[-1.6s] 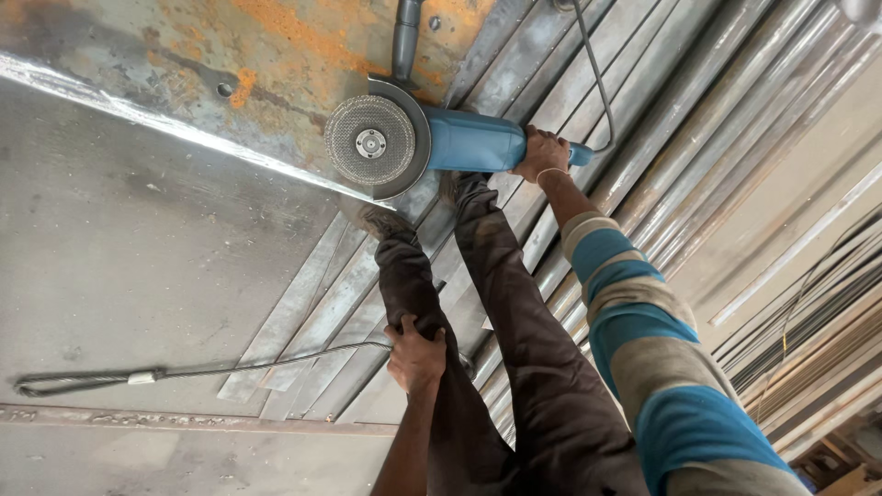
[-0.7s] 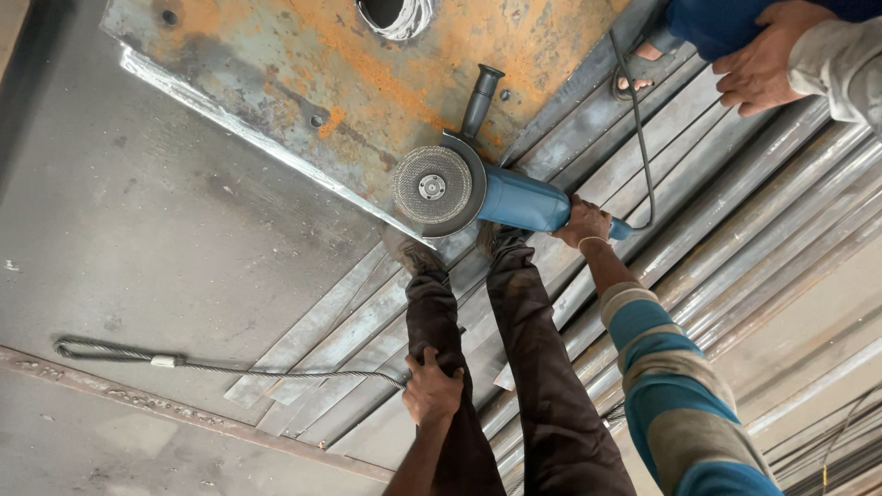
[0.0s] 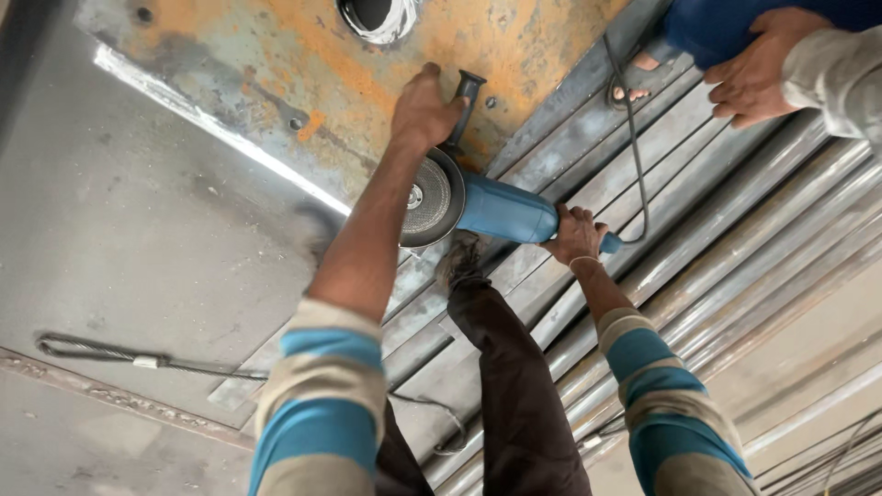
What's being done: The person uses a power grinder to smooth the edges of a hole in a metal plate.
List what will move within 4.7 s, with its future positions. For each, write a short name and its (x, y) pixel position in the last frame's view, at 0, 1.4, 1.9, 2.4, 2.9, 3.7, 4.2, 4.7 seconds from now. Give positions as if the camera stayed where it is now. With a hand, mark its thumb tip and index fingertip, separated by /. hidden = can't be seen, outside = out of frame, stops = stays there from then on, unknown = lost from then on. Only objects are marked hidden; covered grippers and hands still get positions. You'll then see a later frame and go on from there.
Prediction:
blue angle grinder: (485, 207) (360, 183) (358, 184) (365, 181) (363, 182) (375, 186) stops
left hand: (463, 101)/(435, 72) (343, 85)/(309, 23) (346, 97)/(318, 26) (348, 111)/(327, 36) (348, 116)/(327, 38) (365, 127)/(379, 61) (467, 172)/(499, 156) (539, 91)/(544, 82)
right hand: (537, 244)/(556, 207) (426, 236)/(444, 205) (382, 405)/(403, 393) (350, 426)/(366, 416) (345, 407)/(356, 411) (350, 406)/(362, 413) (359, 401)/(368, 407) (391, 398)/(401, 400)

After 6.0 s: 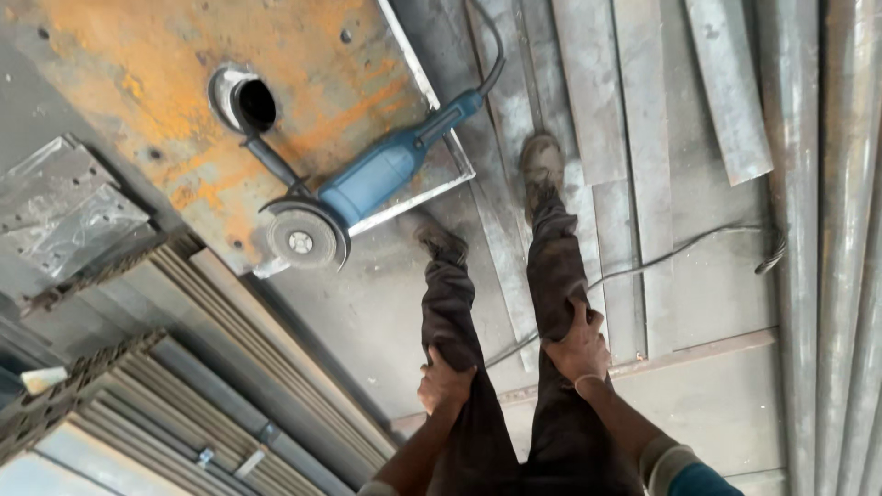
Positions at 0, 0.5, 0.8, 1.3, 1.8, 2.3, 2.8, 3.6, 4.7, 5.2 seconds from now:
left hand: (478, 372)/(429, 352) (466, 365)/(420, 342) (454, 373)/(415, 346) (450, 379)/(414, 343) (450, 379)/(413, 342) (451, 382)/(412, 345) (450, 383)/(412, 346) (450, 383)/(412, 346) (461, 377)/(420, 347) (464, 370)/(423, 344)
right hand: (545, 347)/(572, 301) (536, 348)/(565, 304) (522, 360)/(553, 323) (497, 366)/(529, 336) (496, 366)/(529, 334) (495, 368)/(529, 335) (495, 369)/(528, 336) (495, 369)/(528, 337) (456, 123)/(477, 111) (463, 118)/(484, 105)

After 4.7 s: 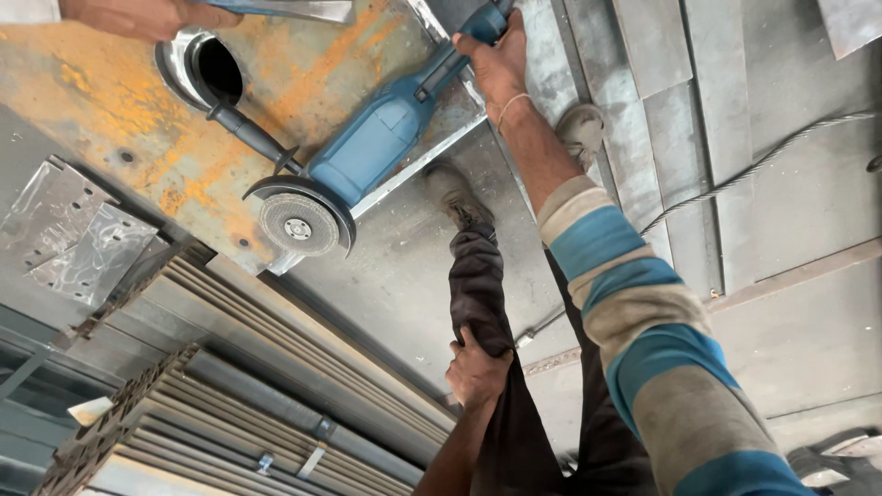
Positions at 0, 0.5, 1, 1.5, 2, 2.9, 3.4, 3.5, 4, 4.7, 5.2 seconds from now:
blue angle grinder: (358, 154) (361, 142) (355, 145) (371, 149) (305, 168) (338, 154) (345, 143) stops
left hand: (513, 352)/(459, 324) (515, 344)/(462, 320) (539, 328)/(480, 313) (285, 355)/(192, 387) (222, 146)/(190, 147) (220, 88)/(196, 85) (217, 52)/(158, 30) (215, 41)/(153, 19) (225, 42)/(155, 19) (234, 47)/(166, 26) (222, 45)/(161, 15)
right hand: (456, 34)/(482, 11) (465, 26)/(490, 2) (475, 22)/(490, 6) (479, 11)/(489, 5) (549, 317)/(559, 319) (497, 268)/(499, 220) (534, 174)/(547, 66) (541, 163)/(556, 48) (539, 141)/(547, 24) (532, 147)/(538, 35) (536, 152)/(541, 39)

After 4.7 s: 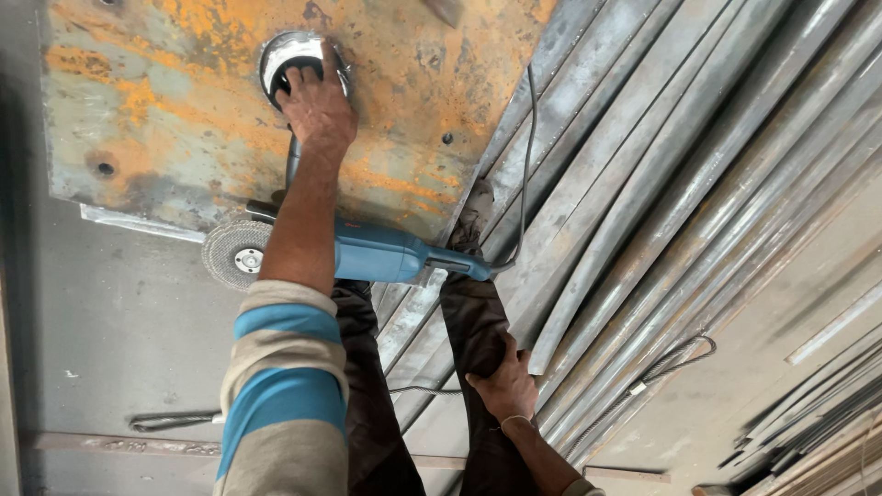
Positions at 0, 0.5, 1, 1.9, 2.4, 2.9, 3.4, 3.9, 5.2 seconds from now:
left hand: (343, 108)/(319, 43) (341, 104)/(330, 43) (334, 131)/(300, 74) (317, 175)/(284, 146) (318, 171)/(283, 139) (317, 166)/(292, 139) (316, 169)/(291, 148) (318, 169)/(293, 154) (323, 162)/(297, 147)
right hand: (468, 379)/(507, 333) (465, 380)/(506, 335) (462, 383)/(501, 338) (457, 385)/(495, 340) (454, 387)/(492, 339) stops

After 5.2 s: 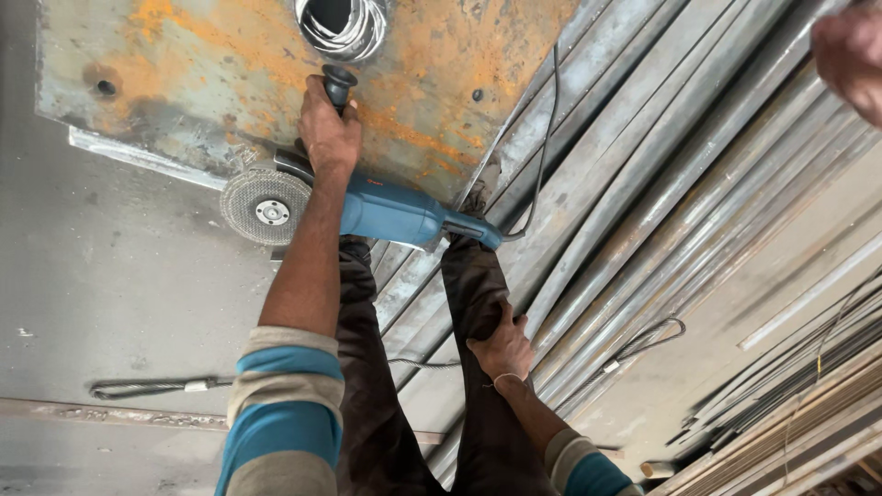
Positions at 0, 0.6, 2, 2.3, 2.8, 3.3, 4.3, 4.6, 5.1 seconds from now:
right hand: (467, 344)/(505, 299) (469, 342)/(507, 296) (468, 344)/(506, 300) (469, 343)/(506, 299) (466, 344)/(503, 299) (464, 346)/(501, 300) (469, 343)/(507, 299) (472, 341)/(509, 298) (483, 255)/(506, 212)

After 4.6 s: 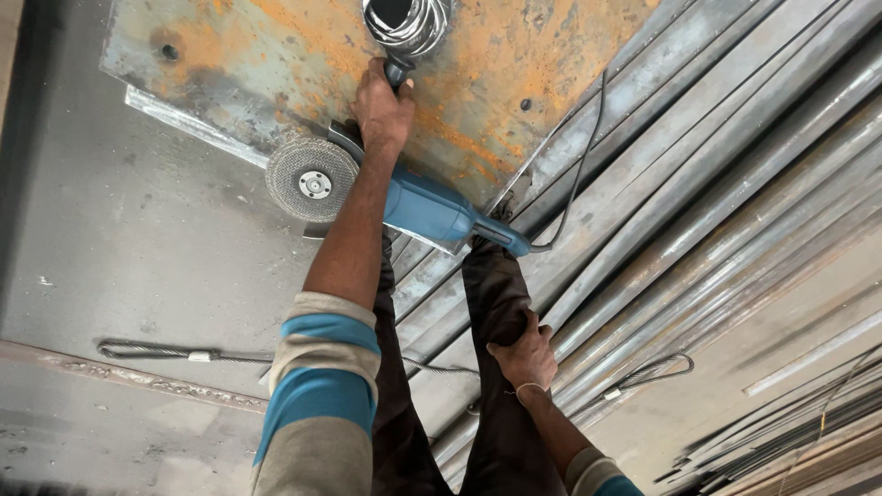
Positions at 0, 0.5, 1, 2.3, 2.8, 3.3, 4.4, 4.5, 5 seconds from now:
blue angle grinder: (412, 205) (409, 218) (404, 211) outside (517, 9) outside outside outside outside
left hand: (408, 86)/(387, 66) (404, 95)/(383, 65) (406, 91)/(397, 90) outside (446, 82)/(425, 74) outside outside outside outside
right hand: (488, 350)/(530, 311) (508, 265)/(537, 225) (515, 268)/(511, 244) (652, 102)/(678, 73) (653, 102)/(659, 74) (640, 81)/(648, 32) (754, 101)/(760, 98) (827, 150)/(837, 157) (560, 66)/(562, 41)

